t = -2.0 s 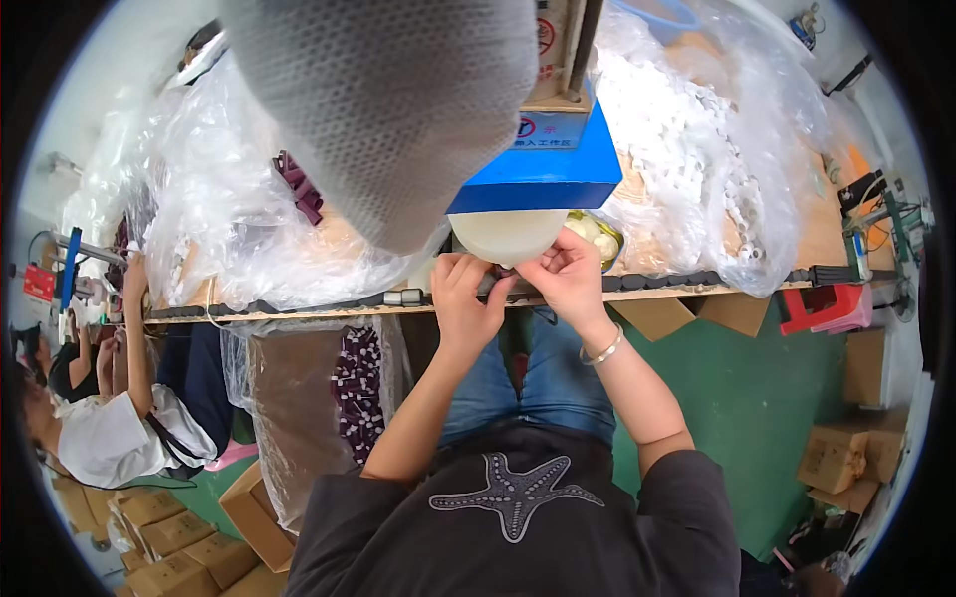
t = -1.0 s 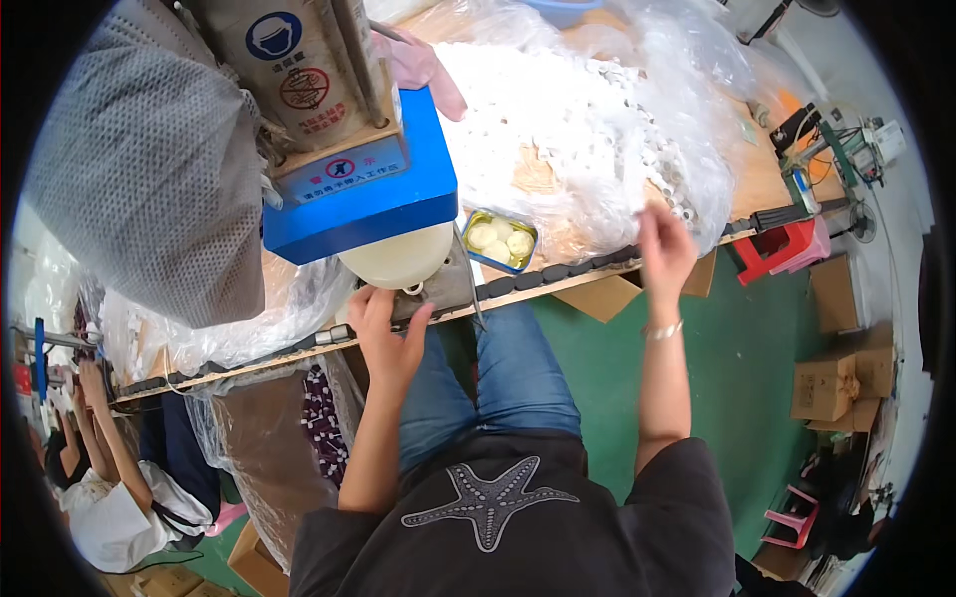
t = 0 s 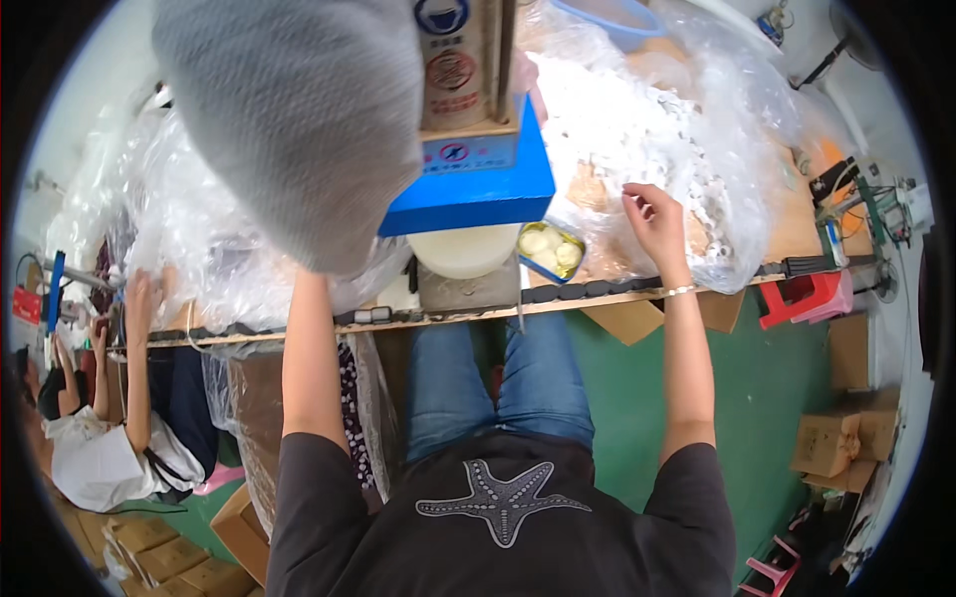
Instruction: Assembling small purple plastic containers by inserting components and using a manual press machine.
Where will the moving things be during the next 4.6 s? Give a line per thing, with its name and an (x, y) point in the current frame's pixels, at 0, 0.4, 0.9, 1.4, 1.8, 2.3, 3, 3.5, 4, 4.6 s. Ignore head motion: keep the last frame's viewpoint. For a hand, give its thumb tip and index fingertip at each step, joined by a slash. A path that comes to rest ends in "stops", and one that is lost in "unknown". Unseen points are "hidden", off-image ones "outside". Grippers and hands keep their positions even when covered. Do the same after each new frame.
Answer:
purple plastic tube: hidden hidden hidden hidden (310, 266) (415, 293) (402, 294) (358, 276) (341, 276) (350, 278)
left hand: (321, 191)/(316, 189) (305, 248)/(298, 235) (315, 272)/(301, 257) (322, 276)/(310, 260) (326, 275)/(313, 254) (424, 304)/(412, 276) (417, 300)/(404, 273) (369, 287)/(350, 263) (345, 279)/(330, 260) (353, 287)/(340, 265)
right hand: (627, 199)/(627, 190) (613, 166)/(609, 157) (627, 157)/(624, 145) (589, 163)/(589, 154) (603, 164)/(605, 155) (480, 292)/(478, 282) (492, 290)/(492, 275) (482, 293)/(482, 284) (623, 341)/(628, 343) (577, 159)/(585, 161)

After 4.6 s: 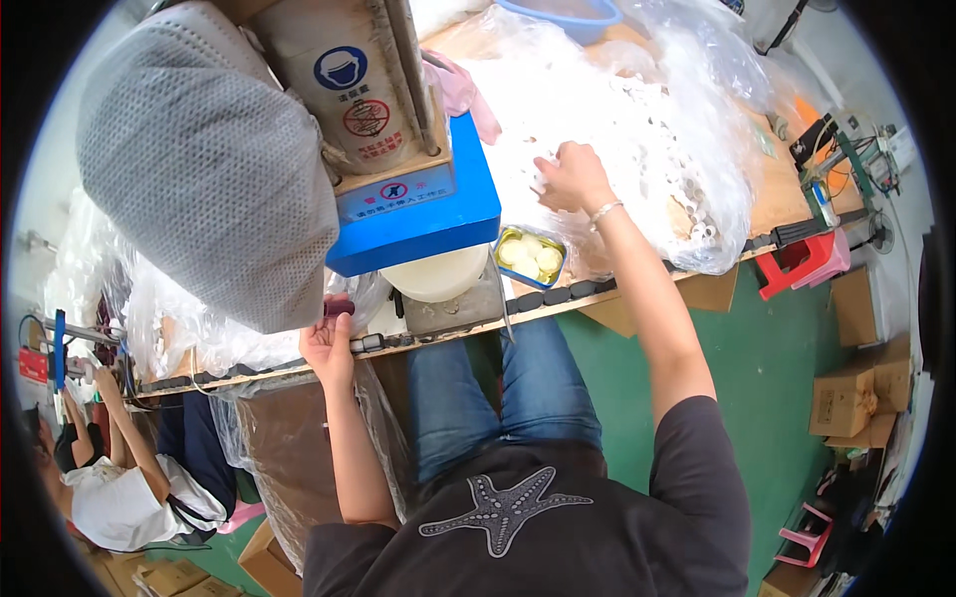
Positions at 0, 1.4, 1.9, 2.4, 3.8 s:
purple plastic tube: (339, 307) (373, 316) (417, 312) (440, 310) (438, 314)
left hand: (343, 315)/(328, 296) (382, 325)/(365, 302) (426, 316)/(413, 290) (454, 309)/(434, 289) (456, 308)/(442, 289)
right hand: (548, 160)/(557, 160) (451, 308)/(465, 296) (451, 311)/(464, 299) (479, 331)/(484, 308) (696, 196)/(695, 191)

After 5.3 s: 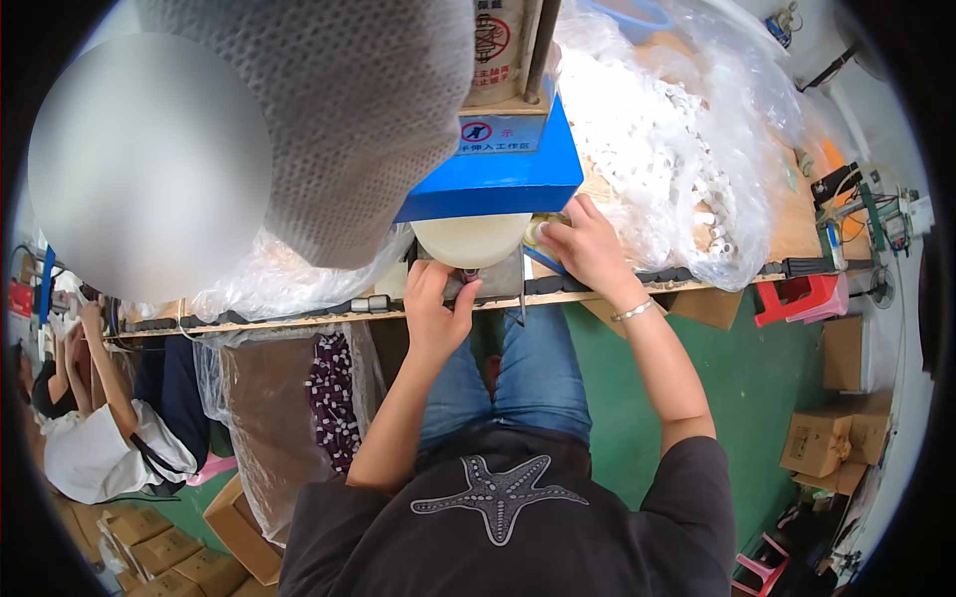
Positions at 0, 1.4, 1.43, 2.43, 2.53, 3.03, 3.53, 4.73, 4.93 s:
purple plastic tube: (465, 278) (466, 283) (460, 288) (312, 392) hidden hidden hidden hidden hidden
purple plastic tube: hidden hidden hidden hidden hidden hidden (364, 262) (443, 289) (446, 283)
small white plastic cap: (538, 231) (471, 271) (474, 271) (321, 384) hidden hidden hidden hidden hidden
small white plastic insert: hidden hidden hidden hidden (580, 219) (462, 268) (477, 272) hidden hidden
left hand: (473, 282)/(462, 264) (477, 290)/(462, 255) (472, 293)/(454, 257) (328, 393)/(317, 385) (309, 381)/(301, 377) (334, 197)/(324, 191) (371, 278)/(359, 246) (468, 290)/(457, 262) (466, 285)/(460, 268)
right hand: (548, 238)/(552, 235) (499, 297)/(503, 269) (513, 298)/(518, 269) (604, 196)/(603, 184) (579, 217)/(575, 203) (469, 282)/(462, 269) (478, 283)/(479, 269) (697, 259)/(700, 251) (717, 229)/(717, 221)

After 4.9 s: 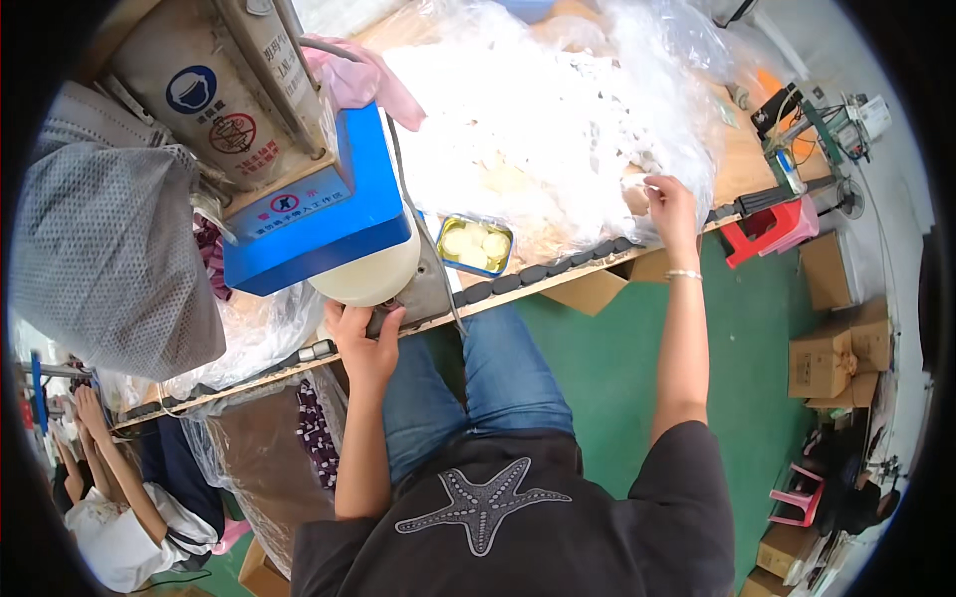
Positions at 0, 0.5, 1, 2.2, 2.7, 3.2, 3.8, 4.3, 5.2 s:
purple plastic tube: (379, 316) (383, 319) (389, 316) (394, 313) (392, 316) (367, 339) (339, 365) hidden hidden
small white plastic cap: (642, 181) (623, 172) (486, 230) (483, 233) hidden hidden (347, 345) hidden hidden
left hand: (400, 313)/(389, 299) (403, 311)/(393, 301) (409, 310)/(397, 292) (410, 312)/(399, 294) (408, 314)/(398, 289) (406, 333)/(368, 302) (354, 371)/(340, 360) (260, 292)/(243, 273) (327, 316)/(312, 288)
right hand: (650, 189)/(649, 180) (618, 182)/(620, 167) (499, 252)/(498, 235) (480, 246)/(480, 237) (395, 305)/(397, 286) (504, 332)/(502, 302) (528, 146)/(516, 137) (508, 153)/(506, 143) (400, 306)/(410, 298)

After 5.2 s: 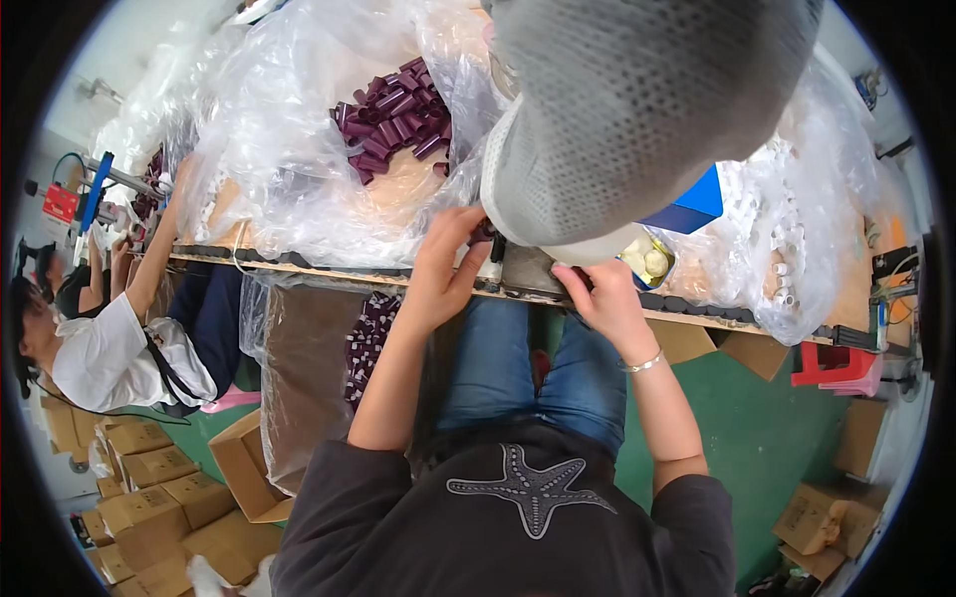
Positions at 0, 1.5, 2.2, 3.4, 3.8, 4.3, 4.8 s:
purple plastic tube: (481, 233) (552, 272) (531, 274) (540, 274) (536, 277) (503, 279) (468, 281)
small white plastic cap: hidden hidden hidden (586, 268) (557, 265) (518, 267) (481, 270)
left hand: (483, 247)/(485, 215) (576, 270)/(558, 261) (553, 278)/(545, 254) (560, 279)/(553, 260) (551, 279)/(551, 256) (539, 290)/(524, 254) (480, 295)/(474, 277)
right hand: (557, 273)/(567, 271) (610, 345)/(614, 328) (782, 264)/(786, 269) (601, 263)/(609, 242) (556, 275)/(567, 254) (672, 289)/(680, 272) (684, 202)/(683, 192)

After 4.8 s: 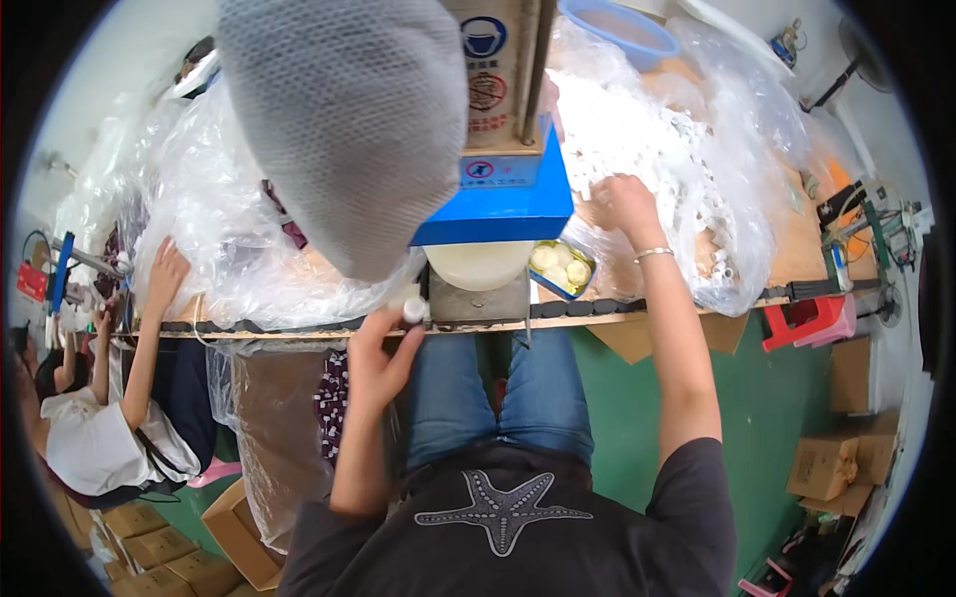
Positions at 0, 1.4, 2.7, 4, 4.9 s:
purple plastic tube: hidden (391, 271) (454, 309) (469, 304) (456, 303)
left hand: (417, 332)/(409, 316) (397, 285)/(389, 257) (484, 304)/(470, 295) (489, 304)/(481, 294) (473, 331)/(445, 286)
right hand: (605, 206)/(603, 196) (485, 311)/(493, 297) (650, 291)/(654, 282) (564, 268)/(563, 264) (538, 353)/(549, 315)

